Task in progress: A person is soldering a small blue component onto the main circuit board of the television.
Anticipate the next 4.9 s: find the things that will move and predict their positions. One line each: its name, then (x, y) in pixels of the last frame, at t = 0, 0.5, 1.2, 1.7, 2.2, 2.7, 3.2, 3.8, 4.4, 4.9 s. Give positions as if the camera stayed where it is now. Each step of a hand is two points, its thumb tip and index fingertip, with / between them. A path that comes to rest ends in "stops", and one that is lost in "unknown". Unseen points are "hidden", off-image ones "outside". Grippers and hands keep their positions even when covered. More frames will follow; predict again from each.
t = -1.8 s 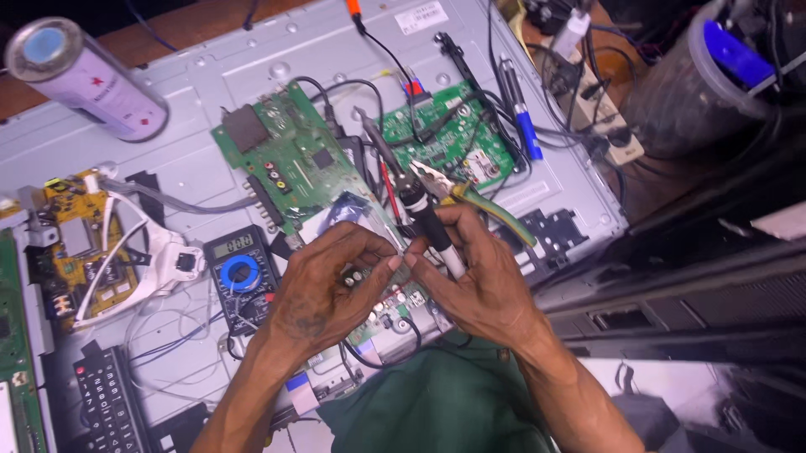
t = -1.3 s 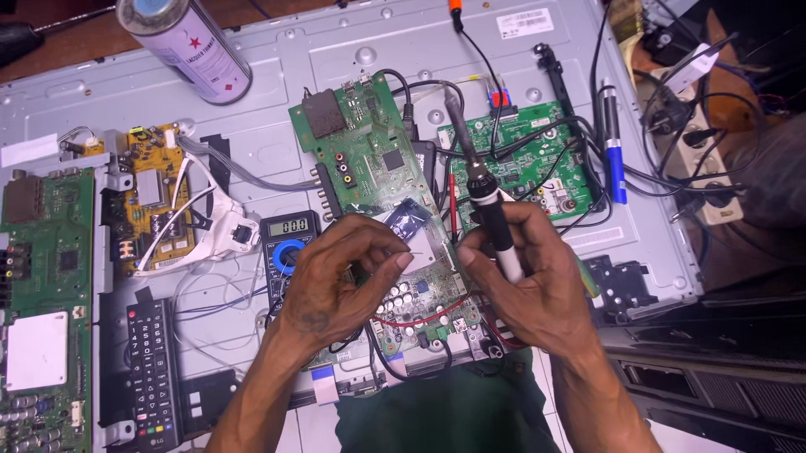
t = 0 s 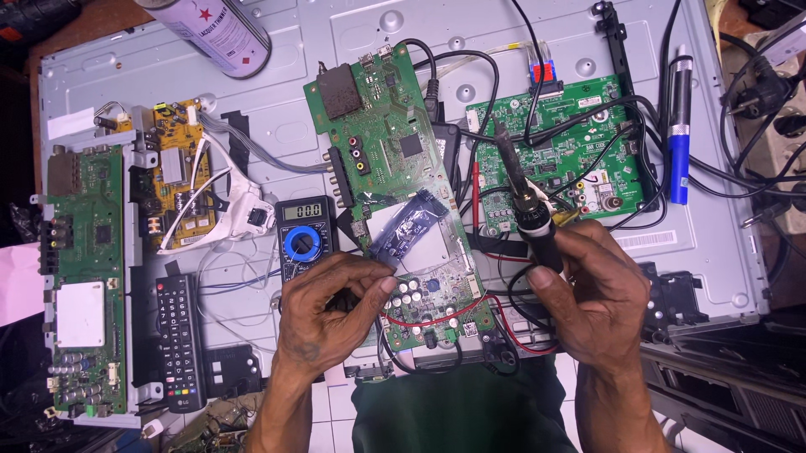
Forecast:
black and white soldering iron: (535, 226) (530, 231) (568, 232) (596, 247) (595, 236) (631, 248) (699, 177) (656, 153) (684, 183) (605, 201)
short thin wire: (418, 272) (423, 269) (440, 296) hidden hidden hidden hidden hidden hidden (411, 287)
left hand: (393, 291)/(391, 284) (400, 286)/(400, 281) (425, 318)/(417, 315) (434, 314)/(425, 314) (433, 310)/(428, 317) (430, 311)/(425, 320) (434, 310)/(429, 317) (431, 311)/(428, 318) (421, 313)/(415, 320) (401, 305)/(398, 306)
right hand: (536, 277)/(550, 241) (528, 279)/(545, 244) (576, 289)/(610, 266) (607, 279)/(619, 236) (617, 282)/(635, 234) (614, 296)/(607, 303) (632, 248)/(697, 215) (598, 219)/(652, 177) (611, 222)/(668, 190) (577, 264)/(618, 231)

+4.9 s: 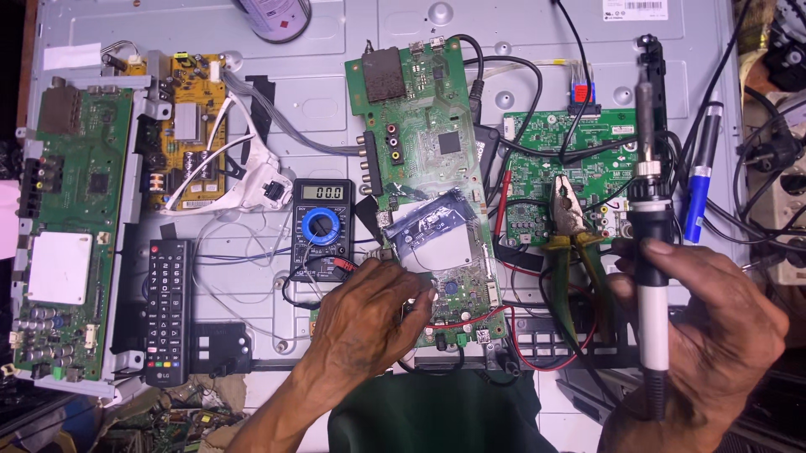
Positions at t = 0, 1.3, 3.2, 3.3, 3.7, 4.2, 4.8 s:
black and white soldering iron: (651, 224) (660, 246) hidden hidden outside (564, 244) (557, 275)
short thin wire: (440, 282) (455, 268) (468, 279) (467, 281) (463, 277) (461, 282) (462, 291)
left hand: (428, 299)/(423, 299) (434, 296)/(426, 294) (444, 305)/(438, 298) (442, 305)/(437, 298) (440, 303)/(435, 296) (440, 304)/(435, 299) (446, 311)/(447, 301)
right hand: (612, 282)/(660, 255) (664, 316)/(675, 288) outside outside/(781, 373) outside (576, 302)/(585, 245) (620, 350)/(580, 314)

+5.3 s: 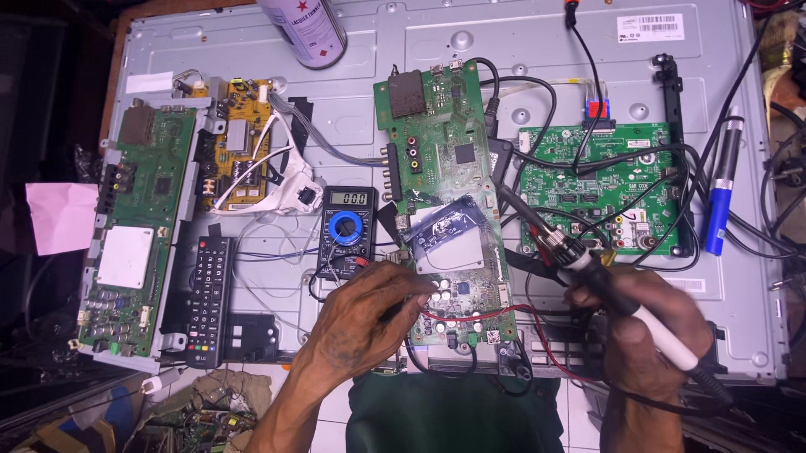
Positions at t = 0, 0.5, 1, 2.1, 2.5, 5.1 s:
black and white soldering iron: (587, 273) (635, 273) (639, 258) (640, 261) (642, 276) (690, 55)
short thin wire: (443, 279) hidden hidden hidden hidden (436, 256)
left hand: (424, 304)/(433, 295) (359, 283)/(354, 265) (343, 249)/(345, 234) (338, 282)/(340, 270) (334, 305)/(368, 266) (430, 293)/(444, 279)
right hand: (623, 332)/(619, 293) (657, 329)/(672, 287) (652, 319)/(678, 276) (648, 319)/(679, 283) (654, 331)/(690, 292) (703, 179)/(708, 126)

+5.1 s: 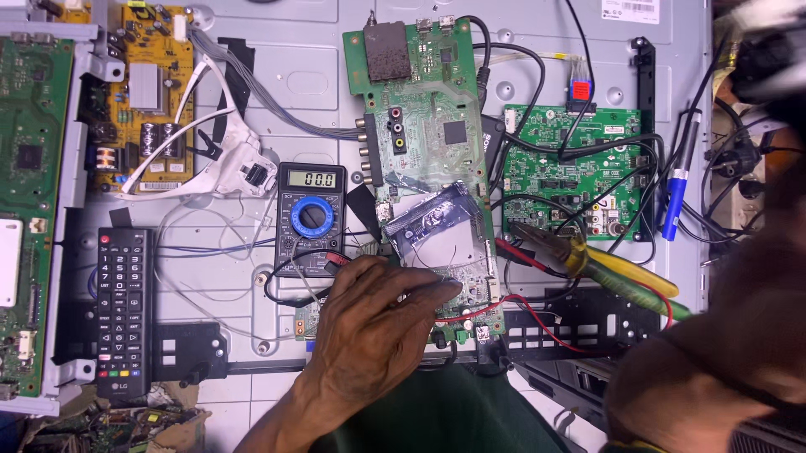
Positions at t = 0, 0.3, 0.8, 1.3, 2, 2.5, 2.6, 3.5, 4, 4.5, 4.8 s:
black and white soldering iron: (771, 63) (581, 135) (390, 242) (300, 258) (361, 245) (501, 205) (534, 197) (501, 190) (619, 180) (733, 172) (670, 167)
short thin wire: (441, 266) (449, 269) (351, 273) (250, 278) (273, 278) (322, 272) (331, 271) (414, 261) (414, 274) (430, 276) (433, 272)
left hand: (432, 308)/(455, 295) (429, 310)/(454, 298) (299, 321)/(302, 293) (238, 326)/(248, 301) (275, 327)/(280, 308) (361, 333)/(372, 308) (385, 334)/(393, 305) (405, 301)/(402, 283) (406, 319)/(408, 299) (424, 326)/(430, 303) (429, 331)/(438, 306)
right hand: (761, 203)/(773, 145) (565, 223)/(587, 200) (410, 316)/(415, 278) (323, 312)/(309, 287) (375, 312)/(381, 289) (575, 317)/(539, 247) (561, 319)/(559, 240) (537, 215)/(562, 180) (618, 202)/(658, 153) (777, 186)/(789, 150) (735, 169)/(760, 159)

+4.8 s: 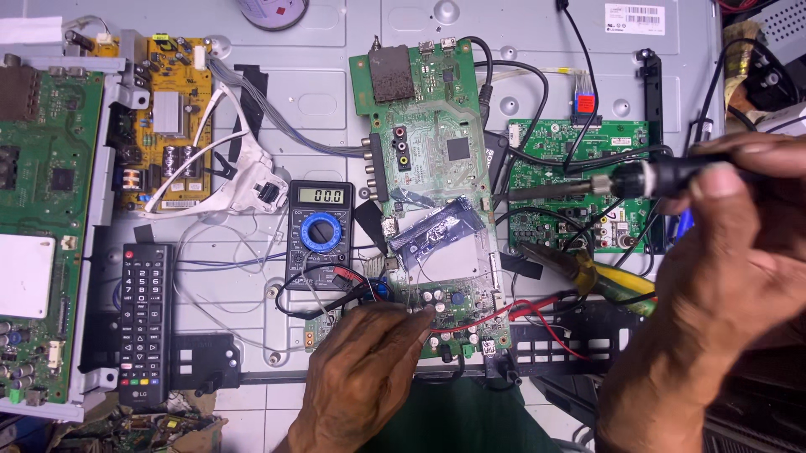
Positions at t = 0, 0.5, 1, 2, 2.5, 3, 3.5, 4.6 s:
black and white soldering iron: (662, 177) (590, 189) (586, 184) (532, 231) (526, 236) stops
short thin wire: (427, 282) (424, 275) (420, 276) (413, 277) (408, 276) stops
left hand: (423, 340)/(431, 316) (418, 326)/(428, 309) (453, 298)/(449, 295) (426, 316)/(428, 315) (420, 324)/(424, 318) (413, 331)/(424, 321) stops
right hand: (726, 180)/(753, 170) (616, 181)/(640, 180) (618, 173)/(645, 173) (549, 226)/(558, 223) (543, 231)/(549, 230) (537, 232)/(546, 229) (536, 229)/(546, 226) (536, 214)/(547, 212)

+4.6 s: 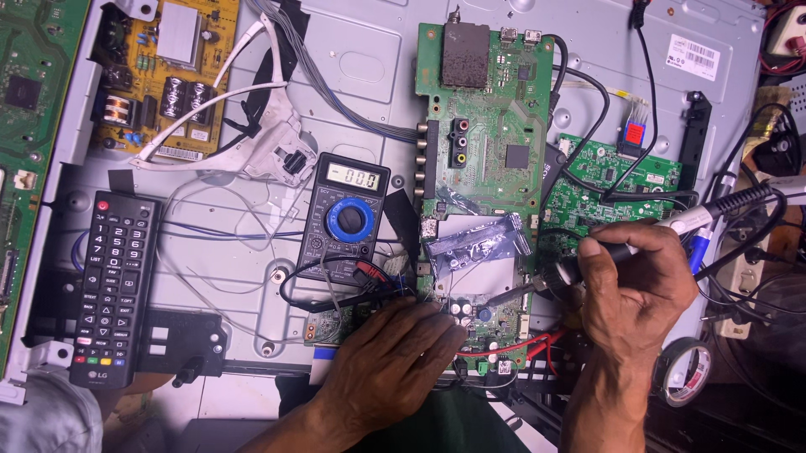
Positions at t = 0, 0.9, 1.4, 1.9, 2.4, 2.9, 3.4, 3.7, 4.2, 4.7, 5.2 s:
right hand: (594, 244)/(605, 244) (587, 244)/(596, 245) (586, 245)/(595, 245) (586, 245)/(595, 245) (587, 245)/(595, 245) (590, 243)/(599, 242) (586, 240)/(589, 237) stops

